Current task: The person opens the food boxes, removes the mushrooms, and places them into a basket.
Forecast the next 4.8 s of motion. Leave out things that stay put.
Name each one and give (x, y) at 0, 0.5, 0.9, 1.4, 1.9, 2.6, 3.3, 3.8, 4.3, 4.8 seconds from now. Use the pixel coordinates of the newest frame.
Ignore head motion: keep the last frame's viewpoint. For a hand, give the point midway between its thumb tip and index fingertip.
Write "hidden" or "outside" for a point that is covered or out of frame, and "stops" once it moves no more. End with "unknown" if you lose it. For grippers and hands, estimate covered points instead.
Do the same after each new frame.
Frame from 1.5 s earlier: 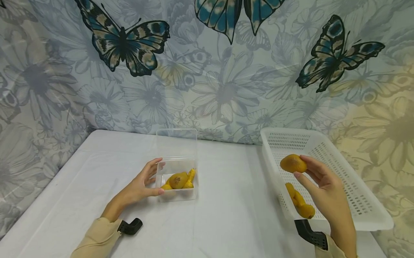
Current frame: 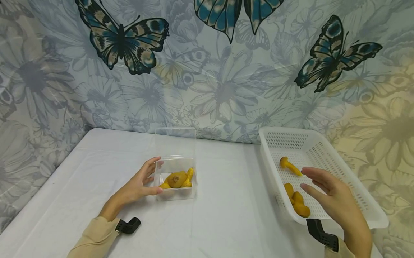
large yellow mushroom with brown cap: (177, 179) (177, 179) (177, 179) (177, 179) (177, 179) (177, 179) (176, 178) (176, 178) (178, 172) (201, 167)
right hand: (310, 178) (284, 176) (266, 176) (235, 179) (211, 176) (184, 177) (176, 181) (176, 182) (178, 175) (202, 168)

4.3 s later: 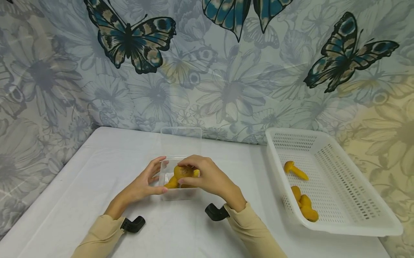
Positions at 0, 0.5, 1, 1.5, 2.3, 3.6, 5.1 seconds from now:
large yellow mushroom with brown cap: (183, 172) (206, 168) (237, 169) (276, 171) (313, 185) (331, 196) (331, 196)
right hand: (184, 175) (207, 169) (241, 171) (282, 176) (319, 188) (279, 186) (190, 174)

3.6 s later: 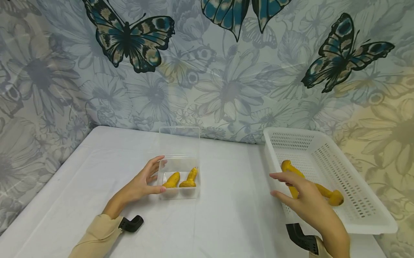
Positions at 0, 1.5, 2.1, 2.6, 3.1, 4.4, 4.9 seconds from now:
yellow mushroom with dark-topped cap: (190, 178) (190, 178) (190, 178) (185, 182) (183, 182) (194, 171) (217, 174)
right hand: (277, 185) (188, 174) (185, 184) (187, 186) (187, 186) (201, 174) (223, 176)

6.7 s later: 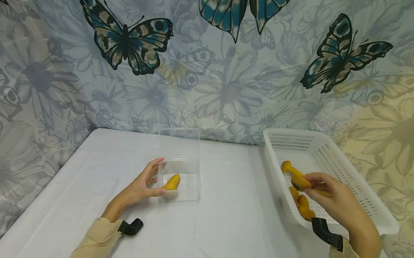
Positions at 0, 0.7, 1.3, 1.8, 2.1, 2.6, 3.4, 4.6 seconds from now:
yellow mushroom with dark-topped cap: (301, 182) (308, 188) (311, 189) stops
right hand: (312, 187) (321, 190) (292, 183) (264, 181) (247, 182) (226, 179) (191, 175) (172, 190)

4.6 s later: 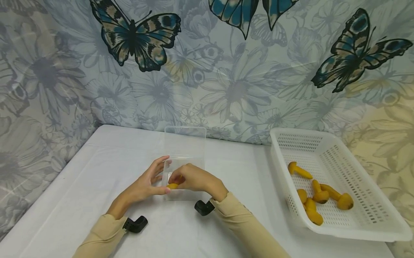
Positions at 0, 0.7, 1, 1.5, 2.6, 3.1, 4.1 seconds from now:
small yellow mushroom: (174, 184) (176, 176) (187, 171) (214, 167) (269, 179) (295, 183) (314, 188)
right hand: (177, 189) (182, 179) (192, 174) (220, 171) (276, 182) (305, 188) (325, 192)

